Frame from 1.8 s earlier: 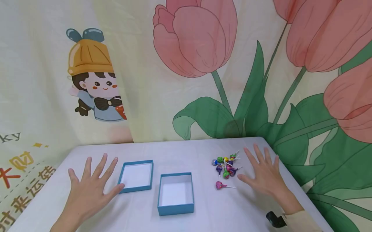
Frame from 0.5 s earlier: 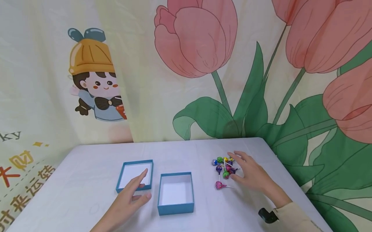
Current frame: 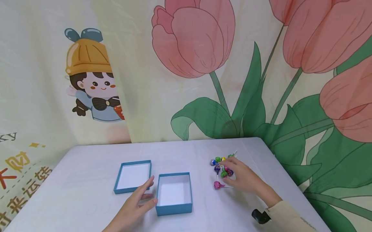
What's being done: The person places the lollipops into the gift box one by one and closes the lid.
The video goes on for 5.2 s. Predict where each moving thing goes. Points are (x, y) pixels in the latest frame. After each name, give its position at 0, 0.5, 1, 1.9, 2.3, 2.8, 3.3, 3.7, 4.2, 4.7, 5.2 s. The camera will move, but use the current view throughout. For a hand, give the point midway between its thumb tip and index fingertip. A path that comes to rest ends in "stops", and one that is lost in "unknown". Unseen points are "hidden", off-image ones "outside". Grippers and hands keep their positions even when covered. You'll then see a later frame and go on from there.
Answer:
pink lollipop: (217, 186) (217, 186) (217, 185) (218, 185) (217, 185) (204, 174) (179, 171) (171, 175) (167, 179) (166, 185) (165, 187)
right hand: (211, 170) (207, 176) (208, 180) (208, 182) (208, 183) (196, 174) (171, 170) (164, 173) (160, 177) (158, 182) (157, 182)

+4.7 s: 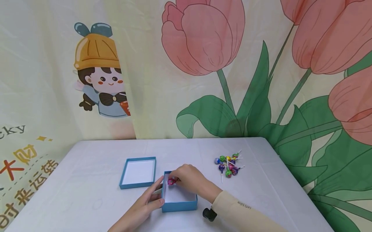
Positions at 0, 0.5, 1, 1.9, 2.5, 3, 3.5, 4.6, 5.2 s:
right hand: (163, 178) (162, 178) (161, 177) (169, 175) (199, 153) (217, 149) (222, 152) (224, 156) (224, 156)

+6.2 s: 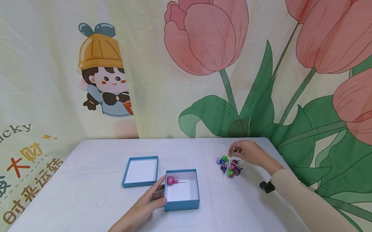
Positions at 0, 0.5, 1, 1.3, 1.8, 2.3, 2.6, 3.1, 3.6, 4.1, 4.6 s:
green and red lollipop: (231, 153) (212, 154) (191, 160) (181, 166) (175, 174) (172, 180) (171, 182) (170, 185) (170, 187) stops
right hand: (221, 153) (202, 156) (182, 162) (172, 167) (166, 174) (163, 180) (162, 182) (161, 184) (161, 186) (161, 185) (169, 173)

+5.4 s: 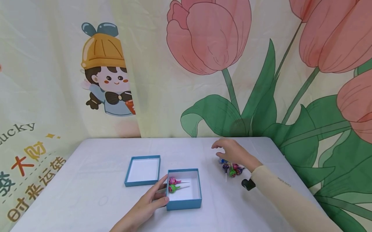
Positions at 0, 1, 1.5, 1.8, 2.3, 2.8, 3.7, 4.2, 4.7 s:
yellow lollipop: hidden (236, 152) (237, 153) (237, 153) (237, 153) (237, 152) (220, 152) (203, 158) (189, 167)
right hand: (204, 152) (221, 151) (226, 152) (227, 153) (226, 153) (225, 153) (209, 154) (193, 160) (180, 168)

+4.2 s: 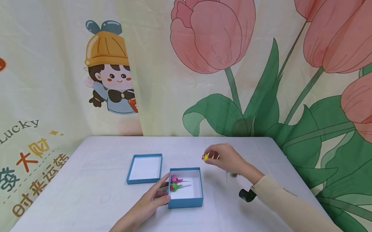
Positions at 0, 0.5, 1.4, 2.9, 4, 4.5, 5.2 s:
yellow lollipop: (205, 157) (191, 166) (179, 182) (173, 192) stops
right hand: (195, 159) (182, 167) (169, 181) (164, 191) (173, 179) (198, 156) (214, 152)

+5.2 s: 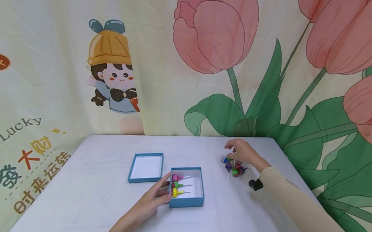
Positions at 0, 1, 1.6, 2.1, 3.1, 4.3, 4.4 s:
green lollipop: (230, 157) (229, 157) (228, 155) (222, 152) (196, 167) (179, 185) (179, 188)
right hand: (215, 152) (219, 157) (217, 154) (211, 152) (185, 167) (170, 184) (169, 186)

